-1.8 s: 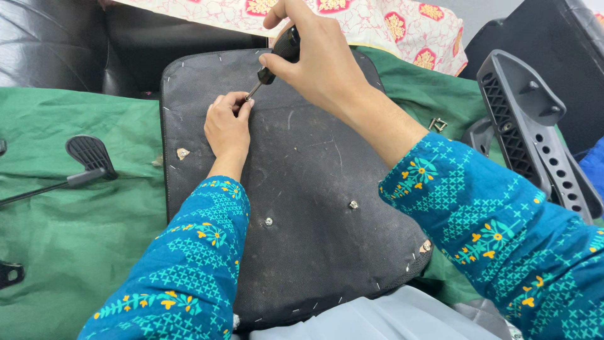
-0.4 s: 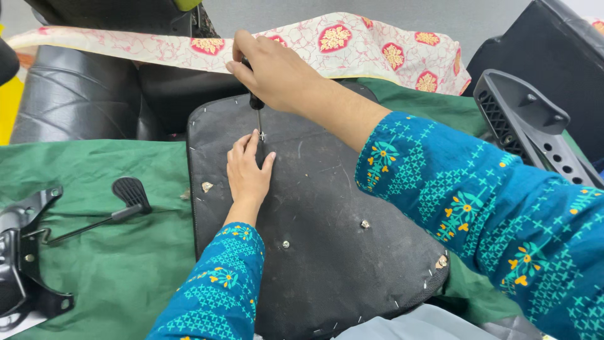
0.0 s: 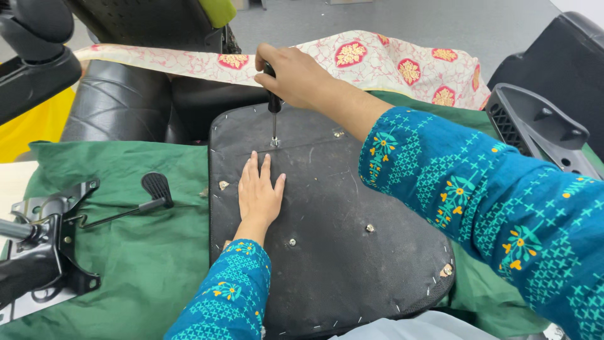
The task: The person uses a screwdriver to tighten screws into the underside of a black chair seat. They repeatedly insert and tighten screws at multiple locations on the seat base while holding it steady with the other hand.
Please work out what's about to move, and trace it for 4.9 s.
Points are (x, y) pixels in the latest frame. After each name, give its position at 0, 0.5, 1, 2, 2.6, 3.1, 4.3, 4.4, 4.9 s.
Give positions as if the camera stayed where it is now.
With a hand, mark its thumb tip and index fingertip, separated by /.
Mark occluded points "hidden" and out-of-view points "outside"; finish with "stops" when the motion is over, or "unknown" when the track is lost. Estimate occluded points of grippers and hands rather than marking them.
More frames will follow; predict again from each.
left hand: (283, 176)/(265, 154) (279, 193)/(260, 170) (277, 196)/(258, 175) (260, 199)/(236, 184) (262, 194)/(232, 176) (259, 187)/(231, 170) stops
right hand: (260, 77)/(265, 65) (266, 73)/(262, 63) (265, 71)/(261, 64) (253, 73)/(255, 70) (257, 70)/(264, 68) (258, 69)/(263, 68) (266, 78)/(269, 64) (268, 78)/(266, 62) (273, 79)/(264, 59)

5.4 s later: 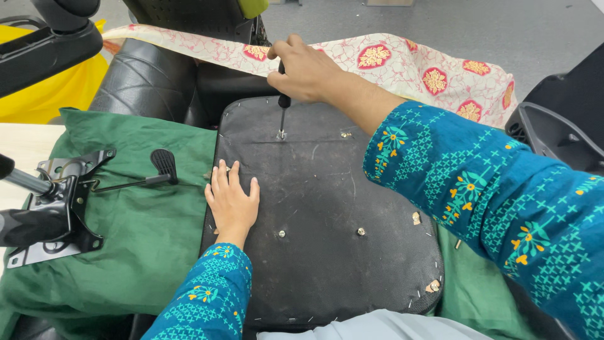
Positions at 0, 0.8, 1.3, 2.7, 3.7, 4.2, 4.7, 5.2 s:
right hand: (277, 75)/(276, 55) (262, 64)/(268, 66) (256, 64)/(264, 66) (263, 70)/(257, 50) (268, 81)/(282, 64) (258, 68)/(266, 66) (261, 67)/(263, 60) (268, 69)/(277, 67)

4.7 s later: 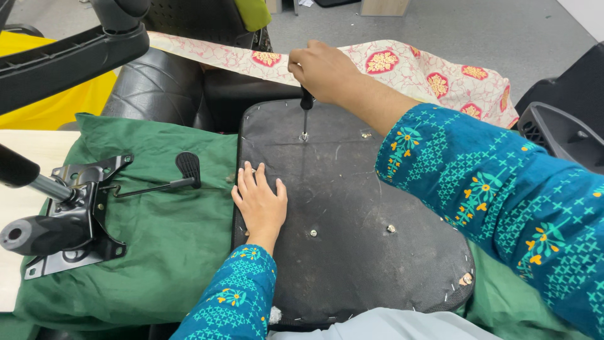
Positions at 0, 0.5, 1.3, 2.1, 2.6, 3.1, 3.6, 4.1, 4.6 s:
right hand: (293, 68)/(293, 61) (299, 70)/(306, 68) (300, 73)/(292, 61) (301, 74)/(302, 61) (305, 79)/(301, 62) (299, 87)/(293, 67) (298, 81)/(297, 65) (299, 80)/(301, 63) (302, 79)/(302, 65)

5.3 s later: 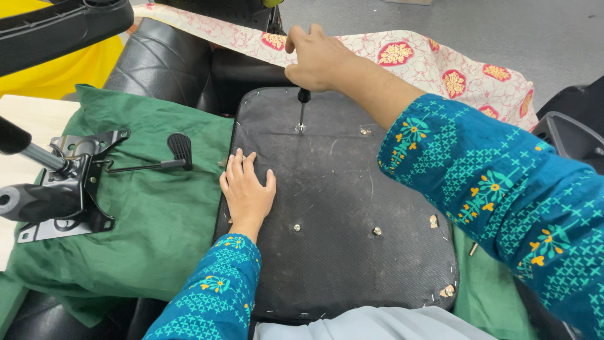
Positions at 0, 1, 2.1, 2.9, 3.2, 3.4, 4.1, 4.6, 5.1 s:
black-handled screwdriver: (304, 93) (306, 97) (301, 106) (304, 94) (300, 96) (305, 94) stops
right hand: (294, 66)/(296, 44) (294, 73)/(299, 58) (290, 83)/(285, 62) (294, 65)/(298, 58) (295, 72)/(291, 55) (295, 63)/(302, 56) (298, 72)/(295, 53) stops

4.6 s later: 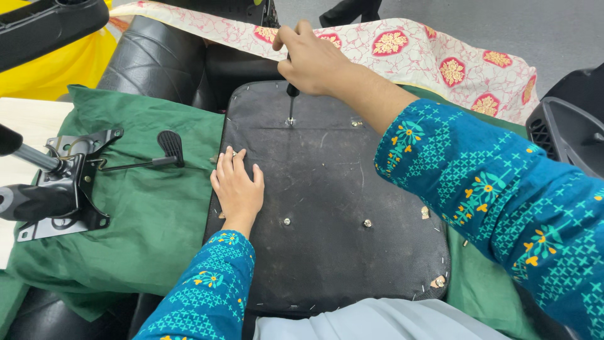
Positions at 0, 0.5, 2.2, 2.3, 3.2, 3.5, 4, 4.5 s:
right hand: (286, 61)/(281, 44) (288, 64)/(282, 45) (284, 59)/(294, 57) (285, 67)/(289, 48) (285, 62)/(290, 52) (293, 74)/(289, 47) (286, 80)/(284, 46) (285, 67)/(285, 49)

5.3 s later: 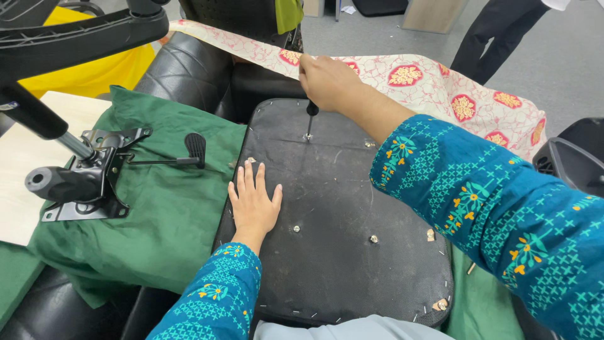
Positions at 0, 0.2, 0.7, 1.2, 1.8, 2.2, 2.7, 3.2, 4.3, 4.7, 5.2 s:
right hand: (303, 75)/(308, 69) (309, 86)/(310, 71) (310, 89)/(313, 66) (306, 98)/(309, 73) (301, 94)/(302, 85) (303, 94)/(307, 79) (307, 86)/(313, 81) (307, 87)/(316, 74) (307, 85)/(313, 70) (312, 83)/(319, 66) (303, 88)/(307, 71)

